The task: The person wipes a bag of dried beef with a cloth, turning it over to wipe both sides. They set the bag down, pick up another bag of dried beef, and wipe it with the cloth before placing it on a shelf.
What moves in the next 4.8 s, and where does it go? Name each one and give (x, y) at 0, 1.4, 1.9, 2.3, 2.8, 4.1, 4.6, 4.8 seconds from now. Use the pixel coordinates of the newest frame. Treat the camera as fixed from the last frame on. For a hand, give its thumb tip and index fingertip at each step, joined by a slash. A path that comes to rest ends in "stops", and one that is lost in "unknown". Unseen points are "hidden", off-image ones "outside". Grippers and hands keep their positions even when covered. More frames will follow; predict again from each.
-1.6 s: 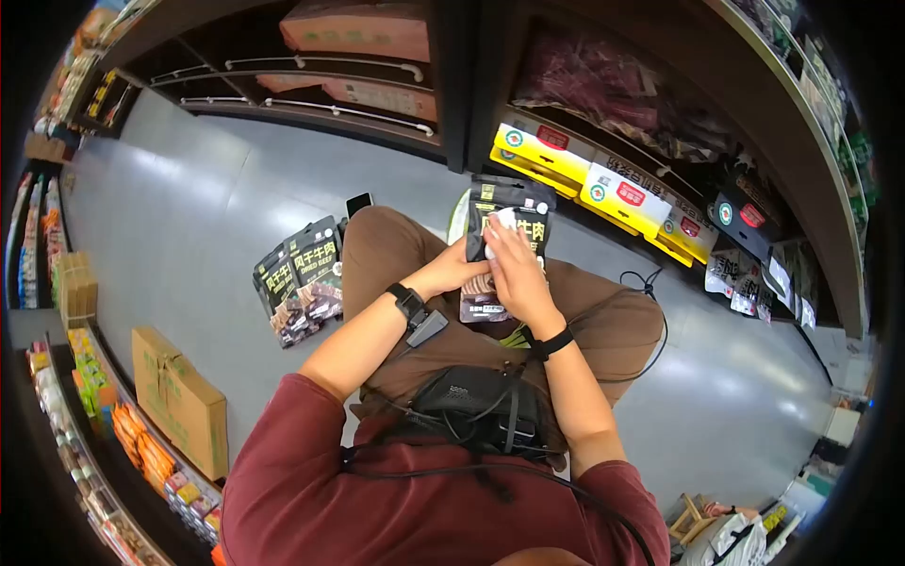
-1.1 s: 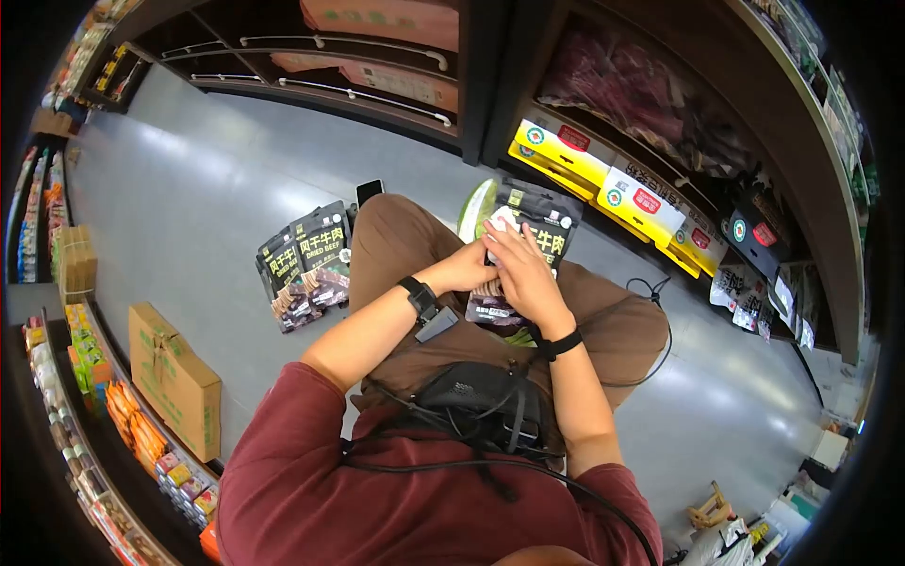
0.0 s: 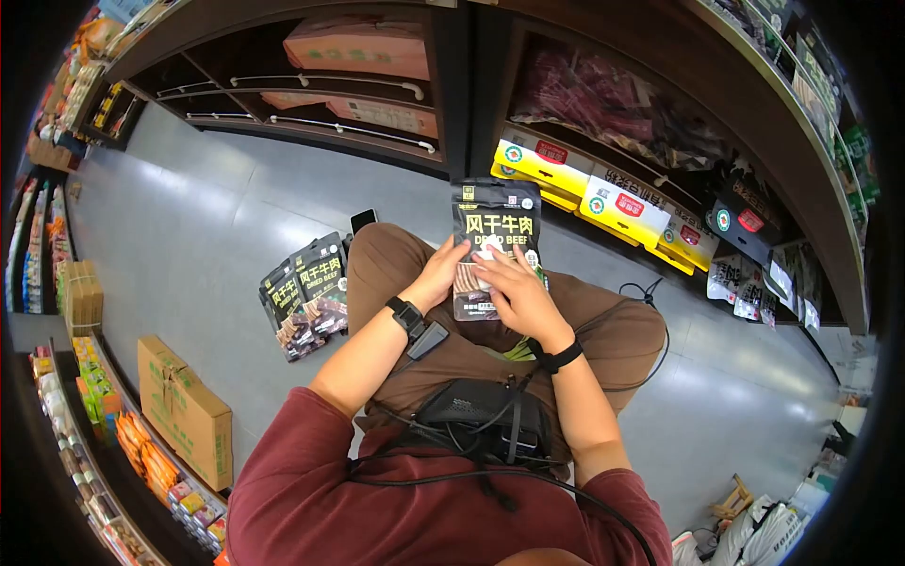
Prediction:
black dried beef bag: (496, 249) (495, 238) (499, 242) (505, 242) (502, 241) (497, 238) (500, 229) (492, 233)
small white cloth: (488, 255) (536, 233) (536, 230) (500, 242) (490, 246) (532, 237) (490, 249) (538, 238)
right hand: (497, 291)/(478, 272) (531, 255)/(531, 224) (523, 258)/(521, 227) (496, 277)/(484, 244) (489, 278)/(475, 248) (519, 258)/(519, 226) (481, 284)/(468, 251) (527, 255)/(532, 222)

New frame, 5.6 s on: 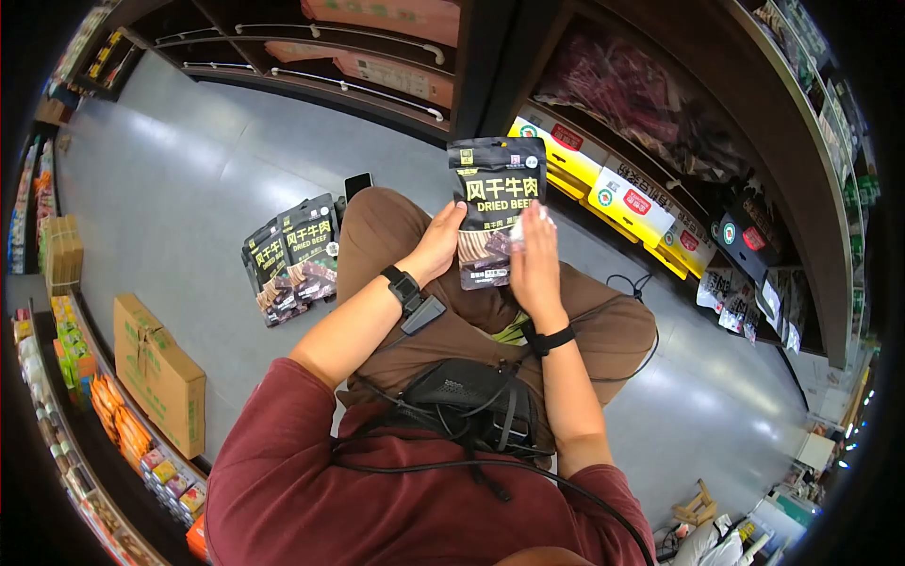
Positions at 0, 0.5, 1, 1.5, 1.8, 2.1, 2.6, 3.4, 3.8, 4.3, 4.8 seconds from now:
black dried beef bag: (498, 211) (483, 198) (480, 193) (479, 190) (484, 194) (478, 204) (483, 217) (511, 249) stops
small white cloth: (530, 224) (535, 221) (538, 222) (538, 220) (556, 232) (524, 243) (515, 235) (532, 226) (523, 217) (537, 214) (537, 218)
left hand: (463, 202)/(481, 198) (447, 196)/(464, 192) (446, 193)/(463, 191) (445, 192)/(463, 189) (451, 196)/(461, 191) (473, 207)/(468, 202) (479, 216)/(499, 222) (495, 249)/(507, 232) stops
right hand: (518, 244)/(527, 209) (525, 241)/(533, 207) (526, 238)/(536, 205) (527, 237)/(536, 205) (551, 234)/(557, 210) (524, 255)/(517, 230) (509, 247)/(520, 215) (525, 239)/(541, 210) (523, 235)/(533, 200) (534, 231)/(549, 199) (535, 233)/(549, 204)

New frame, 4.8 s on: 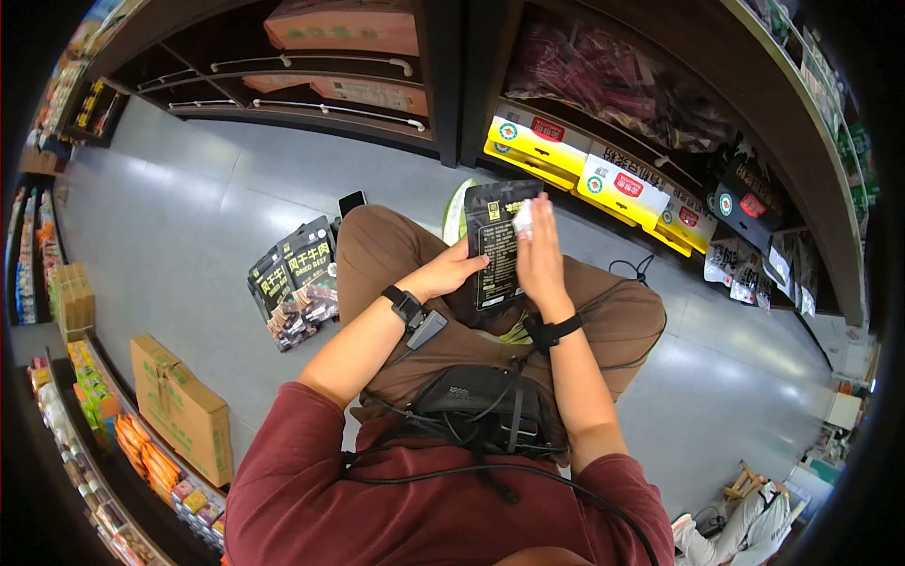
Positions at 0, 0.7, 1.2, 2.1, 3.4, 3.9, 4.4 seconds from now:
black dried beef bag: (502, 248) (499, 247) (497, 245) (497, 239) (488, 209) (472, 206) (469, 205)
small white cloth: (525, 216) (527, 226) (484, 245) (524, 231) (467, 265) (485, 252) (523, 235)
left hand: (489, 258)/(499, 234) (485, 261)/(496, 230) (476, 266)/(490, 228) (478, 267)/(493, 224) (462, 244)/(476, 218) (451, 228)/(456, 211) (451, 226)/(461, 212)
right hand: (525, 232)/(536, 201) (524, 238)/(537, 209) (488, 260)/(486, 239) (523, 239)/(527, 224) (473, 277)/(470, 263) (488, 265)/(488, 251) (514, 249)/(519, 236)

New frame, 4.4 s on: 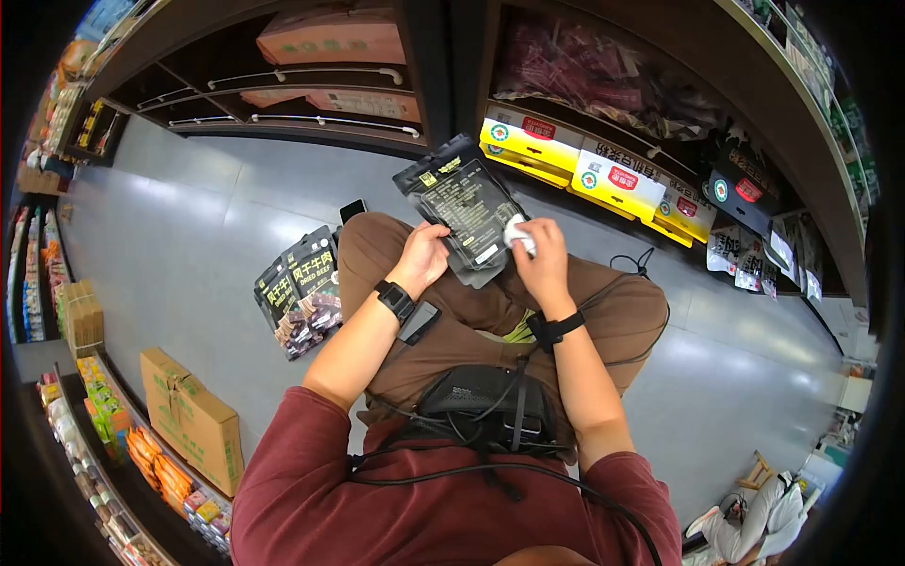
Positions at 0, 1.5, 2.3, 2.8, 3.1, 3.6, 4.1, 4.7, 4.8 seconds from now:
black dried beef bag: (464, 207) (430, 215) (293, 284) (299, 294) (299, 292) (297, 291) (290, 295) stops
small white cloth: (518, 233) (451, 304) (756, 242) (855, 279) hidden hidden hidden hidden hidden
left hand: (447, 228)/(456, 214) (437, 250)/(436, 225) (271, 301)/(264, 293) (288, 311)/(280, 305) (290, 311)/(277, 305) (290, 293)/(273, 280) (300, 296)/(286, 281) (303, 292)/(295, 280) (303, 293)/(295, 281)
right hand: (510, 248)/(514, 234) (464, 307)/(453, 296) (753, 248)/(766, 235) (865, 268)/(867, 263) unknown

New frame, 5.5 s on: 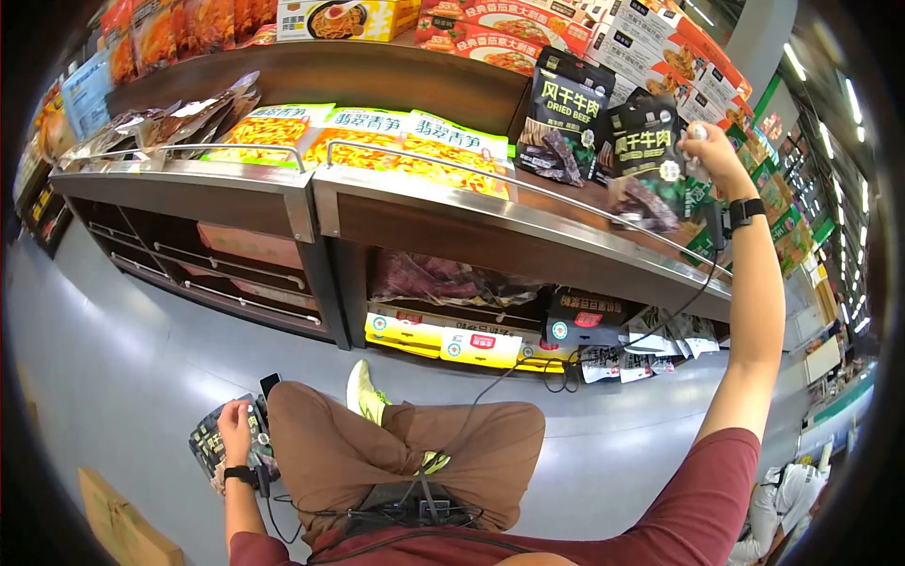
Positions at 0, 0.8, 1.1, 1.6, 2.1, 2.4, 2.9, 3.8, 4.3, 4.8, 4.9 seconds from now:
small white cloth: (694, 144) (455, 404) (443, 397) (386, 387) (401, 384) (355, 402) (392, 390) (382, 394) (368, 406) stops
black dried beef bag: (646, 163) (399, 413) (386, 406) stops
left hand: (243, 404)/(247, 406) (373, 430)/(369, 391) (369, 420)/(363, 394) (376, 424)/(371, 395) (375, 426)/(368, 396) (376, 428)/(369, 399) (376, 427)/(368, 395) (376, 427)/(370, 398) (374, 424)/(367, 394) stops
right hand: (681, 144)/(684, 139) (434, 407)/(445, 409) (436, 387)/(438, 378) (391, 392)/(389, 380) (401, 389)/(401, 377) (365, 407)/(363, 392) (396, 394)/(399, 382) (387, 399)/(391, 386) (375, 412)/(374, 396) stops

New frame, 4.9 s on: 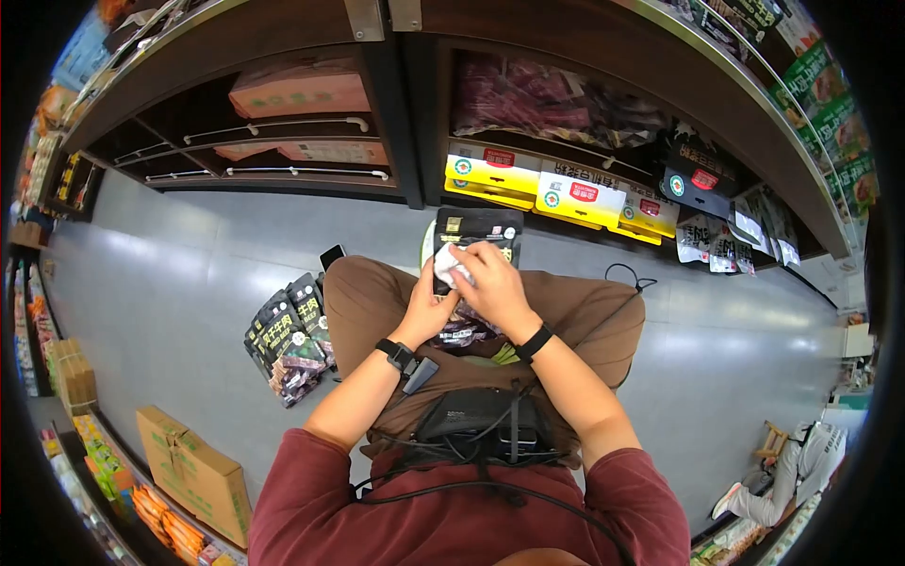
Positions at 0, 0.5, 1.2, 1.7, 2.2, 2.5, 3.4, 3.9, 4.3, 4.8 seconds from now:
small white cloth: (450, 263) (447, 258) (459, 266) (451, 266) (442, 274) (469, 258) (470, 245) (437, 268) (472, 244) (470, 244)
black dried beef bag: (474, 275) (480, 279) (471, 268) (476, 272) (477, 277) (482, 275) (464, 257) (451, 246) (445, 244) (433, 241)
left hand: (459, 287)/(446, 249) (459, 288)/(449, 250) (454, 281)/(443, 248) (460, 289)/(452, 255) (460, 294)/(457, 266) (457, 285)/(452, 253) (430, 261)/(445, 256) (414, 258)/(428, 251) (411, 255)/(428, 247) (399, 253)/(414, 243)
right hand: (459, 272)/(459, 248) (458, 274)/(448, 248) (472, 276)/(466, 251) (465, 280)/(458, 255) (456, 287)/(439, 267) (477, 277)/(468, 256) (468, 276)/(458, 247) (451, 305)/(427, 283) (466, 277)/(460, 244) (463, 279)/(461, 242)

